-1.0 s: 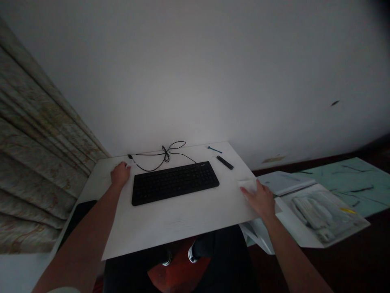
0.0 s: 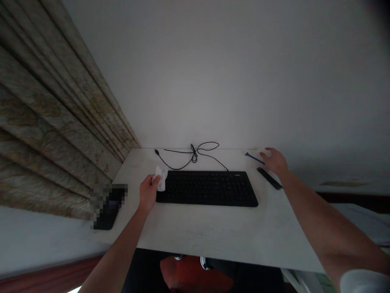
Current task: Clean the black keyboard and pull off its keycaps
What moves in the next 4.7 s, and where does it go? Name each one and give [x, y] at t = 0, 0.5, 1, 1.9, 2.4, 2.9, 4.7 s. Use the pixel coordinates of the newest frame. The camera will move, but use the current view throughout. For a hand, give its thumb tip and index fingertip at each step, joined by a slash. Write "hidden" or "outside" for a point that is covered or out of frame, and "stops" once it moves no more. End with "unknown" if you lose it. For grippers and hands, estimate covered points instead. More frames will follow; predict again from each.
black wired keyboard: [206, 188] [206, 188] [203, 188] [204, 191] [203, 193] [204, 193] [217, 196]
crumpled white tissue: [161, 178] [148, 157] stops
black keycap puller tool: [269, 178] [269, 178] [269, 178] [269, 176] [251, 193] [223, 209] hidden
left hand: [159, 177]/[160, 182] [147, 160]/[146, 157] [166, 187]/[165, 175] [165, 193]/[164, 182] [170, 197]/[172, 190] [212, 214]/[214, 205] [178, 219]/[171, 195]
right hand: [261, 154]/[265, 150] [243, 183]/[242, 181] [231, 194]/[240, 183] [263, 174]/[268, 171] [249, 192]/[247, 188] [219, 203]/[216, 201] [267, 186]/[268, 179]

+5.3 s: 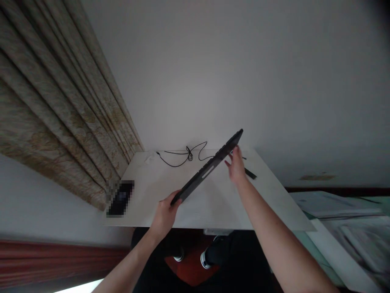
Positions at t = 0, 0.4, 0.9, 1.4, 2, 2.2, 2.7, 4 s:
black wired keyboard: [208, 167] [198, 181] [193, 183] [190, 184] stops
left hand: [181, 200]/[183, 192] [185, 201]/[190, 198] [174, 204]/[174, 194] [176, 192]/[178, 189] [176, 190]/[179, 186] [176, 187]/[179, 185] [179, 191]/[173, 183] [179, 191]/[175, 184]
right hand: [235, 148]/[233, 144] [207, 167]/[207, 166] [201, 169]/[202, 168] [200, 174]/[200, 173] [190, 184]/[193, 171] [190, 184]/[193, 172] [187, 179]/[190, 166] [193, 178]/[195, 170]

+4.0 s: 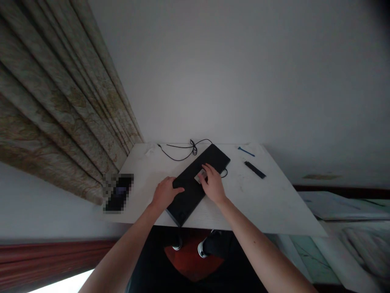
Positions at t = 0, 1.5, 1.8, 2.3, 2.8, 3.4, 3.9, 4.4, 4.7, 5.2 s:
black wired keyboard: [196, 183] [205, 183] [204, 180] [203, 179] [200, 177] [203, 177] stops
small blue cleaning brush: [246, 151] [246, 151] [246, 151] [246, 151] [246, 151] [246, 151] [246, 151] [246, 151] [246, 150] [236, 159]
left hand: [183, 188]/[178, 181] [178, 197]/[186, 191] [180, 196]/[188, 188] [177, 194]/[177, 178] [171, 191]/[167, 175] [172, 191]/[170, 177] [172, 191]/[170, 178] [172, 190]/[170, 177] [170, 187]/[167, 176] [168, 184]/[164, 174]
right hand: [199, 175]/[201, 166] [231, 166]/[230, 170] [227, 164]/[225, 168] [229, 167]/[229, 164] [228, 177]/[236, 169] [232, 176]/[236, 171] [233, 178]/[235, 173] [247, 167]/[250, 164] [248, 154]/[248, 153] unknown

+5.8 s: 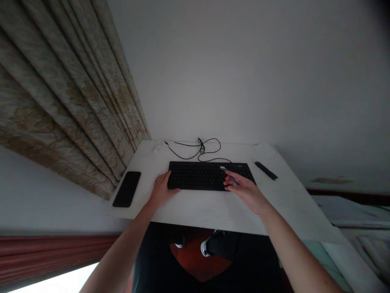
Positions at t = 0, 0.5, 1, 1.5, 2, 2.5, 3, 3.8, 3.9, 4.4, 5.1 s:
small blue cleaning brush: [230, 176] [182, 163] [187, 161] [179, 160] [181, 161] [179, 159] [199, 157] [198, 161] [207, 162] [211, 161] [229, 162]
left hand: [177, 189]/[172, 172] [166, 180]/[171, 173] stops
right hand: [228, 184]/[225, 173] [181, 161]/[179, 165] [185, 160]/[186, 163] [178, 160]/[180, 161] [181, 160]/[181, 161] [179, 159]/[179, 160] [198, 157]/[198, 158] [198, 161]/[198, 161] [205, 161]/[206, 161] [211, 160]/[210, 161] [228, 162]/[228, 163]

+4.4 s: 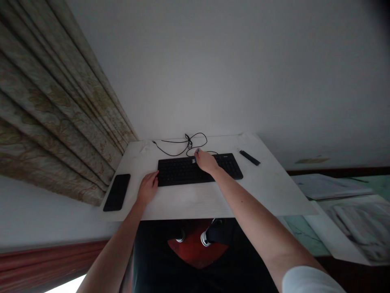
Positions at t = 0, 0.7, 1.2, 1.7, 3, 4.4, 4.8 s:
small blue cleaning brush: [196, 155] [214, 154] [213, 154] [211, 152] [224, 150] [229, 150] [163, 162]
right hand: [197, 154]/[197, 155] [213, 154]/[214, 155] [212, 153]/[212, 155] [210, 150]/[208, 153] [222, 150]/[220, 151] [225, 150]/[225, 152] [162, 163]/[162, 164]

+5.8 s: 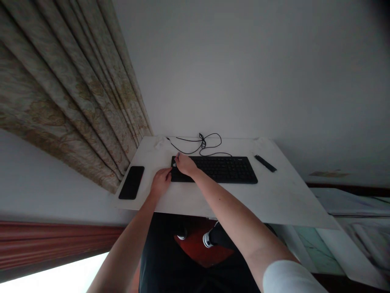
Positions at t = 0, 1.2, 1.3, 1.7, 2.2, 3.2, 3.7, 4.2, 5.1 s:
small blue cleaning brush: [177, 160] [196, 157] [191, 157] [196, 157] [203, 157] [213, 158] [215, 159] [217, 159] hidden
right hand: [177, 158]/[177, 159] [194, 158]/[194, 157] [191, 157]/[191, 158] [196, 157]/[195, 157] [202, 158]/[201, 158] [212, 158]/[211, 159] [215, 159]/[214, 160] [218, 159]/[217, 160] unknown

